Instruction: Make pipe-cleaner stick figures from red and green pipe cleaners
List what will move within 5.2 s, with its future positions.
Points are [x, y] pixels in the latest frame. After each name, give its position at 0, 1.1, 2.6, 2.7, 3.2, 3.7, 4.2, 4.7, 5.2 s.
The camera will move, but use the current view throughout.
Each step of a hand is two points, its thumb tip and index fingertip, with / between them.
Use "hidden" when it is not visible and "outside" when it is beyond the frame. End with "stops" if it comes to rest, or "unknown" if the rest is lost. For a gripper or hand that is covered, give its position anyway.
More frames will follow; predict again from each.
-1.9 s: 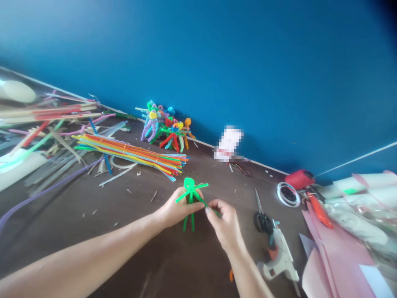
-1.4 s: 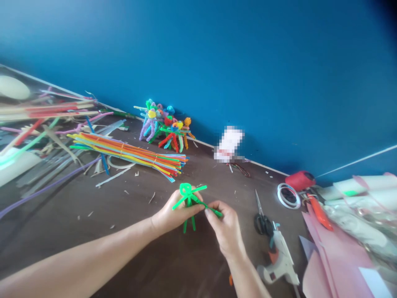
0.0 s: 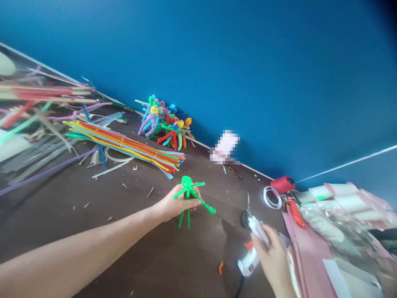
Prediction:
white hot glue gun: [256, 242] [249, 232] [263, 244] stops
right hand: [252, 234]/[256, 227] [248, 223]/[250, 216] [206, 209]/[204, 212] [206, 209]/[204, 213] [206, 208]/[207, 216] [206, 208]/[202, 211] [205, 206]/[203, 211] [207, 204]/[208, 210] [207, 203]/[208, 209]

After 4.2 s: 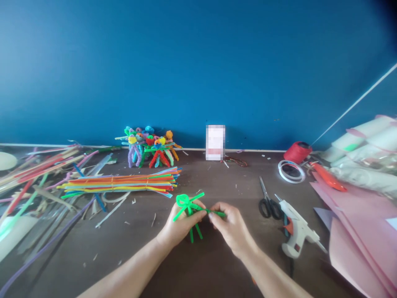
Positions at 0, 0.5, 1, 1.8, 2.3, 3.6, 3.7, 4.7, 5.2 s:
green pipe-cleaner stick figure: [189, 211] [188, 213] [189, 215] [191, 217] [192, 211] [204, 203] [204, 204] [193, 198] [201, 203]
left hand: [206, 211]/[203, 210] [206, 211]/[203, 214] [207, 212]/[204, 216] [207, 213]/[206, 216] [206, 213]/[205, 207] [199, 202]/[203, 206] [199, 201]/[202, 210] [192, 197]/[193, 201] [198, 201]/[203, 210]
right hand: [210, 214]/[210, 219] [209, 212]/[213, 217] [209, 211]/[214, 216] [212, 212]/[216, 214] [209, 210]/[212, 216] [207, 211]/[207, 217] [207, 213]/[206, 220] [217, 200]/[208, 209] [208, 212]/[208, 217]

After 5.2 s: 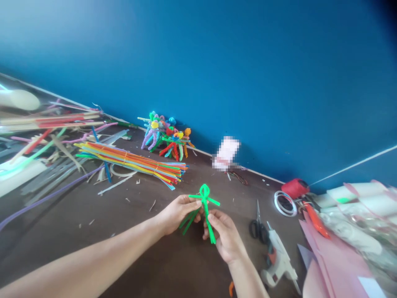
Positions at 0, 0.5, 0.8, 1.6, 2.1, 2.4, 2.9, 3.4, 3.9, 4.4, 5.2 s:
green pipe-cleaner stick figure: [205, 204] [206, 208] [204, 206] [198, 197] [190, 188] [191, 191] [189, 214] [172, 168] [174, 171] [192, 190] [195, 229]
long green pipe cleaner: hidden hidden hidden hidden hidden hidden hidden hidden [291, 180] [263, 211] [265, 251]
left hand: [205, 202]/[206, 212] [204, 205]/[206, 213] [203, 203]/[204, 211] [200, 196]/[205, 198] [192, 185]/[196, 190] [191, 190]/[198, 196] [184, 215]/[195, 222] [174, 165]/[179, 165] [179, 170]/[181, 171] [196, 192]/[199, 190] [201, 229]/[205, 215]
right hand: [209, 215]/[206, 219] [208, 216]/[206, 219] [209, 216]/[203, 224] [200, 221]/[194, 225] [211, 212]/[204, 212] [202, 200]/[200, 204] [174, 171]/[174, 170] [189, 181]/[187, 184] [343, 202]/[329, 198] [245, 213]/[251, 199] [211, 223]/[206, 228]

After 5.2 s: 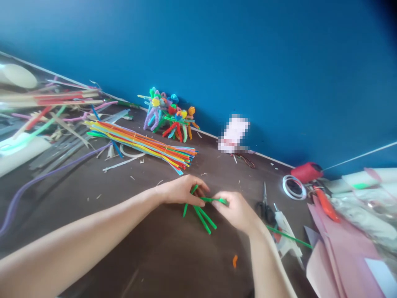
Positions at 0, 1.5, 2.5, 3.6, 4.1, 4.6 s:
green pipe-cleaner stick figure: [198, 207] [200, 210] [200, 202] [198, 192] [199, 196] [198, 196]
white hot glue gun: [286, 237] [286, 237] [286, 237] hidden [327, 242] hidden
long green pipe cleaner: [272, 230] [268, 234] [269, 239] [241, 221] [270, 229] [235, 243]
left hand: [205, 207]/[210, 194] [208, 200]/[213, 199] [210, 195]/[212, 191] [205, 184]/[206, 184] [205, 189]/[207, 190] [204, 188]/[206, 188]
right hand: [215, 202]/[211, 206] [216, 196]/[215, 199] [210, 194]/[211, 195] unknown

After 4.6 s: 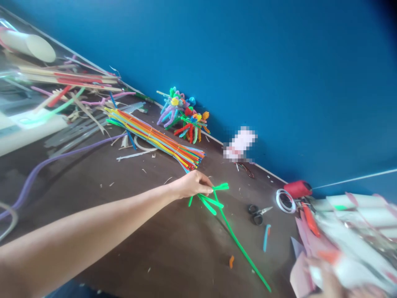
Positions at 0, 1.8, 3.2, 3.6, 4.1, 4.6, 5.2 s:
green pipe-cleaner stick figure: [206, 197] [198, 180] [204, 205] [204, 210] [206, 211] [207, 214] [204, 214]
long green pipe cleaner: [239, 244] [232, 239] [212, 235] [209, 238] [210, 241] [207, 243] [203, 245]
left hand: [213, 191]/[214, 191] [209, 177]/[208, 184] [216, 200]/[214, 203] [210, 200]/[213, 201] [210, 200]/[212, 201] [209, 201]/[210, 204] [207, 200]/[209, 203]

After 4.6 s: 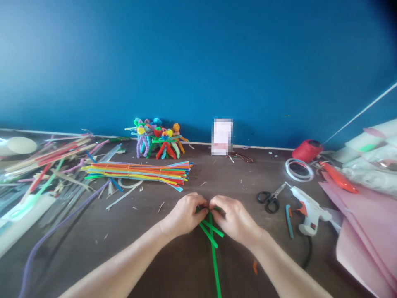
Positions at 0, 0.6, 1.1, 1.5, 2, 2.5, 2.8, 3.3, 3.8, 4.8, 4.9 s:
green pipe-cleaner stick figure: [207, 225] [205, 227] [208, 231] [207, 232] [207, 233] [206, 234] [206, 235] [206, 233] [206, 233] [203, 222] [204, 222]
long green pipe cleaner: [215, 258] [211, 263] [212, 271] [212, 277] [211, 279] [210, 282] [210, 284] [211, 286] [211, 291] [217, 277] [217, 276]
right hand: [217, 211]/[211, 213] [214, 211]/[210, 215] [215, 211]/[213, 215] [213, 213]/[212, 216] [213, 214]/[212, 216] [213, 213]/[213, 217] [212, 213]/[214, 217] [214, 215]/[214, 216] [213, 215]/[213, 216] [212, 208]/[206, 204] [212, 208]/[206, 204]

